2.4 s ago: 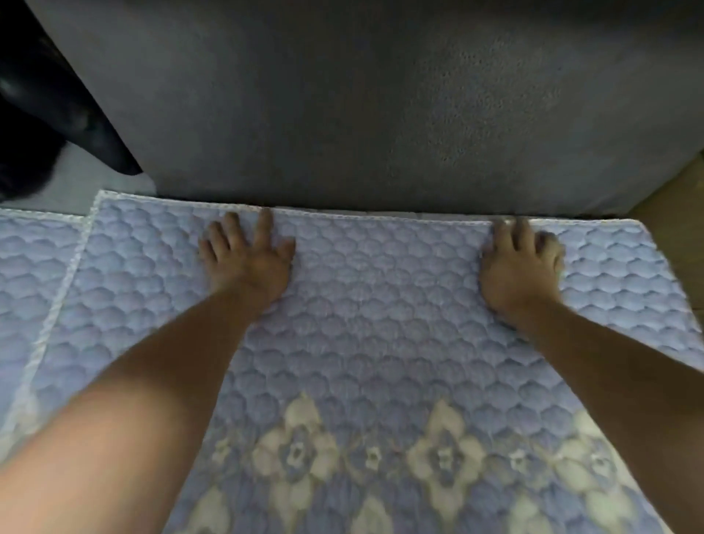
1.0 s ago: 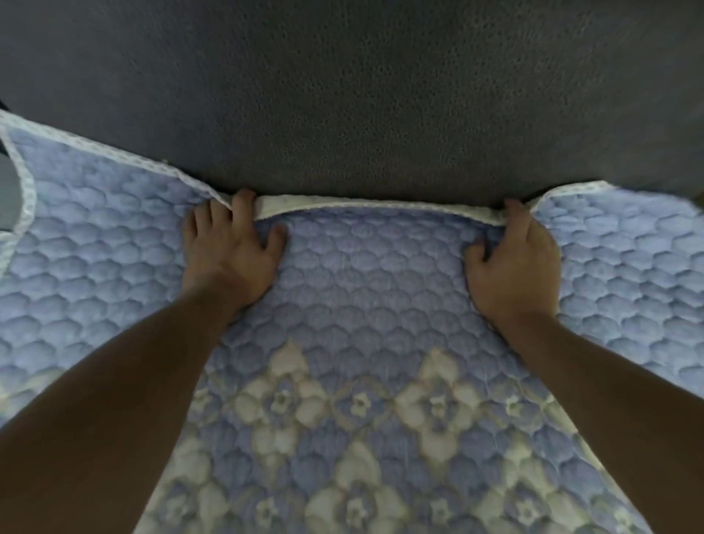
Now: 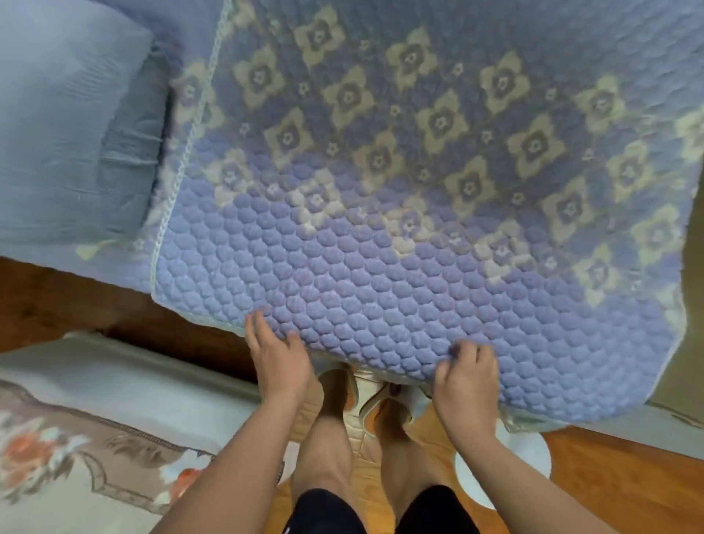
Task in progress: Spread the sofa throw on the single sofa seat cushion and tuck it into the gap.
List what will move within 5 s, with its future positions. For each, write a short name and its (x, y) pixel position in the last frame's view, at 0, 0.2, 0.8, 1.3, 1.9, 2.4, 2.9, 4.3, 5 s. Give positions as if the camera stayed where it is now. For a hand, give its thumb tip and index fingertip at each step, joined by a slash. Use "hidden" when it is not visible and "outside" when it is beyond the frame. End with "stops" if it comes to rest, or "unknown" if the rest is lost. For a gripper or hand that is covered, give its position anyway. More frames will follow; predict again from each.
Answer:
lavender quilted seat throw: (424, 138) (425, 147) (405, 154) (310, 143) (311, 141) (335, 112) (369, 97) (365, 92) (350, 87)
left hand: (290, 329)/(259, 308) (284, 316)/(253, 301) (224, 290)/(192, 272) (196, 263)/(204, 261) (191, 279)/(209, 283) (196, 259)/(210, 263) (228, 147)/(240, 162) (249, 73)/(266, 97) (243, 70)/(253, 71)
right hand: (448, 364)/(457, 354) (472, 366)/(496, 385) (332, 281)/(334, 271) (209, 247)/(216, 240) (189, 245)/(214, 242) (200, 222)/(226, 202) (236, 124)/(241, 118) (270, 9)/outside outside

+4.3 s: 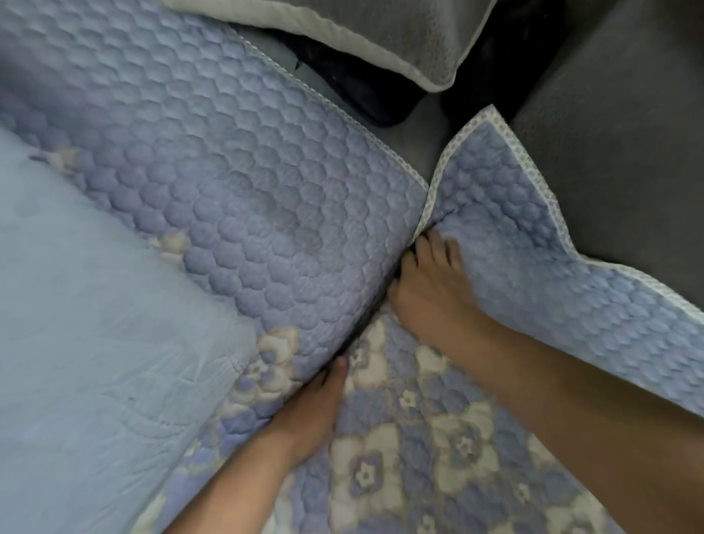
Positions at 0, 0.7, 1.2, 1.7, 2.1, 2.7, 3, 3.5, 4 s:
lavender quilted seat throw: (506, 473) (486, 453) (605, 517) (504, 450) (489, 463) (502, 432) (509, 419) (554, 468) (566, 490)
left hand: (346, 351)/(339, 347) (341, 350)/(347, 337) (410, 382)/(385, 349) (498, 244)/(480, 216) (505, 253)/(483, 234) (459, 217)/(449, 216) (480, 216)/(467, 230) (569, 296)/(541, 294) (634, 336)/(616, 319)
right hand: (397, 278)/(410, 256) (409, 249)/(417, 203) (523, 291)/(544, 263) (547, 277)/(560, 271) (544, 264)/(541, 282) (596, 302)/(587, 326) (602, 300)/(591, 325) (618, 307)/(602, 311) outside

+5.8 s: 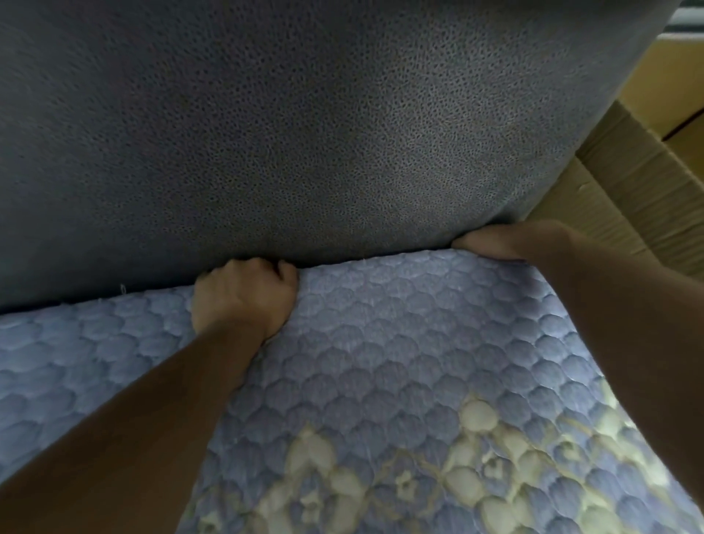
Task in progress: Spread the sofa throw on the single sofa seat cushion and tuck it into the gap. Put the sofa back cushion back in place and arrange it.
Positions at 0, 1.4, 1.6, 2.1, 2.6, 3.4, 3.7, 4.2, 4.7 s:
lavender quilted seat throw: (352, 484) outside outside outside outside (245, 422) stops
right hand: (451, 245)/(455, 261) outside outside outside outside unknown

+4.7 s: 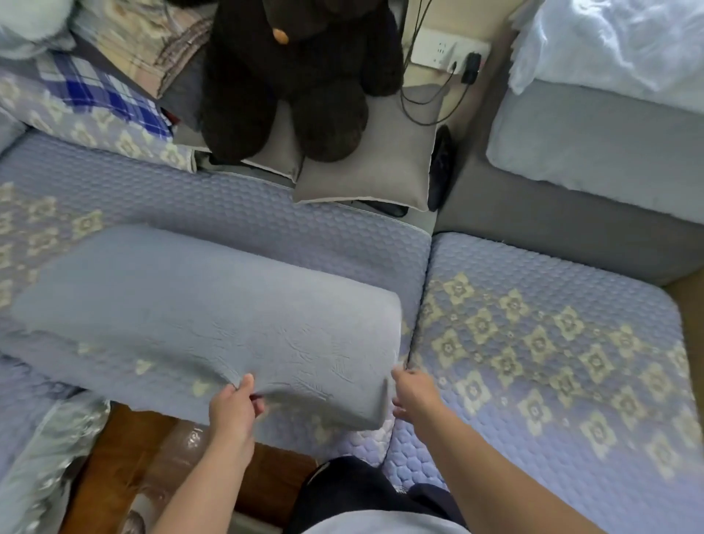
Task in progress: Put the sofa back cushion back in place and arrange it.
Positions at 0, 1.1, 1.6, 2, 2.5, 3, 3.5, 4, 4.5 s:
gray leaf-embossed back cushion: (225, 319) (584, 411) (552, 392) (550, 404) (545, 407) (538, 411) (583, 467) (614, 529) (605, 511)
left hand: (250, 377)/(252, 394) (603, 482)/(582, 469) (522, 474)/(531, 421) (530, 460)/(527, 450) (524, 527)/(528, 503) outside (513, 452)/(525, 465) (582, 475)/(558, 471) (467, 416)/(432, 405)
right hand: (391, 371)/(394, 380) outside (675, 467)/(646, 438) (664, 517)/(668, 510) (608, 344)/(601, 331) (620, 358)/(609, 344) (679, 413)/(680, 417) (693, 451)/(703, 465) (693, 456)/(676, 468)

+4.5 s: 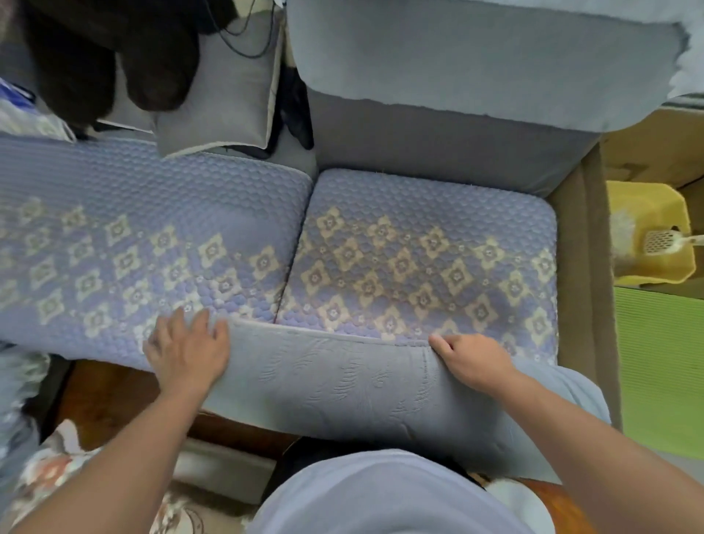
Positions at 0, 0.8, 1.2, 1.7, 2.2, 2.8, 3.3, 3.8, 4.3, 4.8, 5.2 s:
gray leaf-embossed back cushion: (380, 391) (451, 315) (456, 261) (460, 243) (460, 223) (454, 199) (431, 260) (451, 175) (449, 174) (449, 172) (440, 167)
left hand: (223, 320)/(211, 317) (382, 310)/(373, 296) (393, 296)/(361, 286) (374, 230)/(348, 250) (382, 230)/(376, 238) (414, 192)/(403, 170) (339, 275)/(350, 279) (380, 162)/(357, 140) (418, 109)/(406, 104) (415, 128)/(402, 112) (423, 172)/(368, 172)
right hand: (431, 335)/(438, 350) (569, 373)/(574, 373) (556, 352)/(543, 369) (548, 277)/(526, 288) (526, 264)/(524, 270) (509, 206)/(520, 204) (486, 315)/(508, 320) (489, 229)/(501, 239) (491, 131)/(504, 128) (500, 142)/(510, 128) (514, 222)/(516, 214)

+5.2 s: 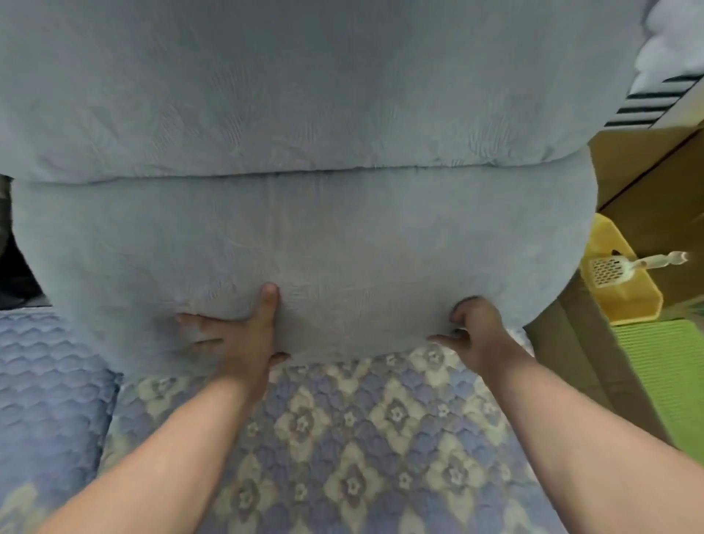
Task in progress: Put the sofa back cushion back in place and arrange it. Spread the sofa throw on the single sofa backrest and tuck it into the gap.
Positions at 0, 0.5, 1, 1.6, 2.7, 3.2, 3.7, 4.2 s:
gray leaf-embossed back cushion: (313, 264) (320, 264) (322, 264) (307, 176) hidden hidden hidden hidden
white floral lace throw: (673, 44) (673, 44) (673, 44) outside (277, 165) (286, 255) (293, 253) (333, 207)
left hand: (279, 284)/(185, 302) (157, 250)/(142, 264) (86, 300)/(135, 318) outside unknown
right hand: (458, 323)/(457, 310) (415, 293)/(419, 279) (346, 322)/(353, 307) outside unknown

